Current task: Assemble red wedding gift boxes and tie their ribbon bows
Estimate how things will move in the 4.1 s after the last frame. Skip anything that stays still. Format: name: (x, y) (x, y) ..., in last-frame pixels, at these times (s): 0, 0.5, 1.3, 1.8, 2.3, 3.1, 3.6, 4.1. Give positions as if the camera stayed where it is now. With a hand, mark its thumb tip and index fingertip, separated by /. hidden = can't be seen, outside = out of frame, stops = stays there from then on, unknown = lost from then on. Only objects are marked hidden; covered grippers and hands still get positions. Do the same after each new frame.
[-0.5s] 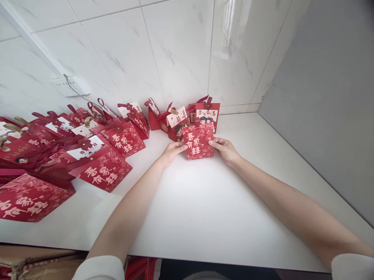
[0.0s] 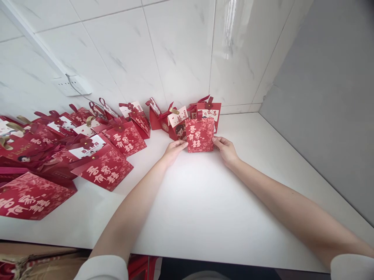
red floral gift box with ribbon loop: (200, 135) (200, 135) (201, 136) (195, 146) (198, 156) (7, 144) outside hidden
left hand: (187, 144)/(188, 143) (188, 143)/(189, 144) (189, 144)/(190, 144) (172, 135)/(180, 137) (205, 135)/(202, 138) unknown
right hand: (213, 138)/(212, 141) (213, 138)/(213, 141) (215, 138)/(216, 142) (225, 133)/(215, 135) (216, 141)/(214, 142) (219, 148)/(221, 148) unknown

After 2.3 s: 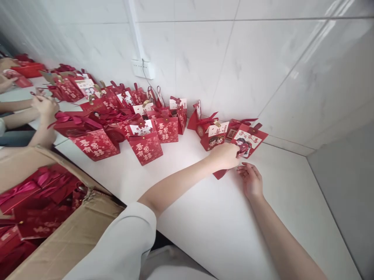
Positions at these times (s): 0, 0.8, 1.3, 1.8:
red floral gift box with ribbon loop: (223, 169) (126, 119) (65, 171) outside
left hand: (241, 157)/(236, 158) (86, 101)/(50, 107) unknown
right hand: (248, 164)/(244, 164) (247, 172)/(248, 173) unknown

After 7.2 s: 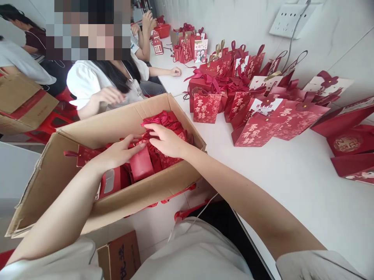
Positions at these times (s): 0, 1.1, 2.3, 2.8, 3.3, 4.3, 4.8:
red floral gift box: hidden (173, 153) (176, 154) hidden hidden (189, 143) (189, 143)
left hand: (147, 146)/(143, 140) (161, 159)/(157, 155) (167, 166)/(187, 162) unknown
right hand: (152, 138)/(142, 127) (173, 138)/(171, 134) (180, 141)/(181, 144) unknown

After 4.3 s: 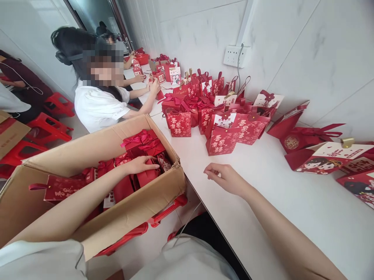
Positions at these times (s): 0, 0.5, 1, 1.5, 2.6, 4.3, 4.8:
red floral gift box with ribbon loop: (223, 142) (223, 142) (223, 142) (223, 135) (323, 187) (252, 132) (252, 132)
red box with cream tag and gold ribbon: (318, 159) (318, 159) (318, 159) (318, 159) (318, 159) (318, 159) outside
right hand: (208, 172)/(207, 176) (264, 192)/(259, 195) (269, 196)/(265, 201) (272, 192)/(264, 192) (348, 181)/(363, 167) (306, 119)/(297, 118) (308, 148)/(318, 147)

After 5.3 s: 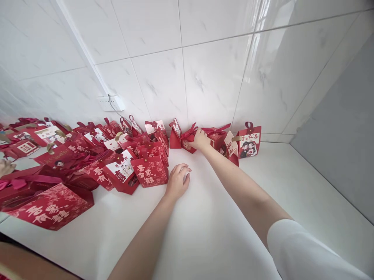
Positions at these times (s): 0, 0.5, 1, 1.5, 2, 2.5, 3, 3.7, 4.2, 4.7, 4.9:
square red box with ribbon bow: (190, 141) (206, 174) (205, 177) (206, 184) (206, 184) (212, 186) (215, 188) (212, 192) (212, 193) (214, 200) (212, 196)
left hand: (187, 175)/(191, 172) (174, 172)/(175, 163) (194, 172)/(188, 161) (187, 167)/(188, 165) (197, 176)/(188, 186) (206, 183)/(198, 191) (204, 183)/(200, 191) (192, 176)/(187, 185) (194, 172)/(196, 167) (213, 190)/(211, 189) (210, 185)/(207, 186)
right hand: (186, 143)/(198, 128) (221, 161)/(212, 147) (218, 171)/(217, 171) (227, 166)/(223, 169) (216, 172)/(212, 172) (213, 179)/(208, 172) (215, 180)/(216, 181) (225, 183)/(221, 177) (218, 172)/(220, 175) (220, 170)/(219, 172) (225, 171)/(229, 185)

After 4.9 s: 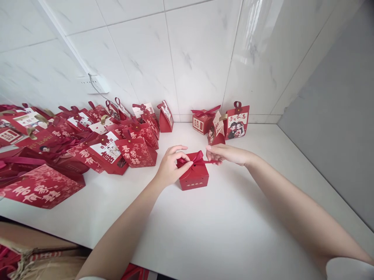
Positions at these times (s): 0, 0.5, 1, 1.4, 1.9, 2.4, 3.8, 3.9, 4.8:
square red box with ribbon bow: (193, 172) (192, 169) (191, 169) (190, 168) (191, 169) (191, 162) (192, 162) (192, 162) (191, 174)
left hand: (191, 163)/(190, 164) (189, 160)/(188, 161) (189, 159)/(187, 159) (172, 148)/(173, 155) (177, 155)/(173, 159) (177, 153)/(174, 158) (189, 159)/(184, 160) (189, 159)/(184, 160) (182, 154)/(183, 156)
right hand: (205, 148)/(210, 161) (201, 160)/(209, 165) (203, 157)/(203, 163) (203, 141)/(199, 149) (201, 147)/(200, 152) (202, 145)/(203, 152) (187, 177)/(181, 177) (188, 177)/(182, 178) (200, 168)/(190, 167)

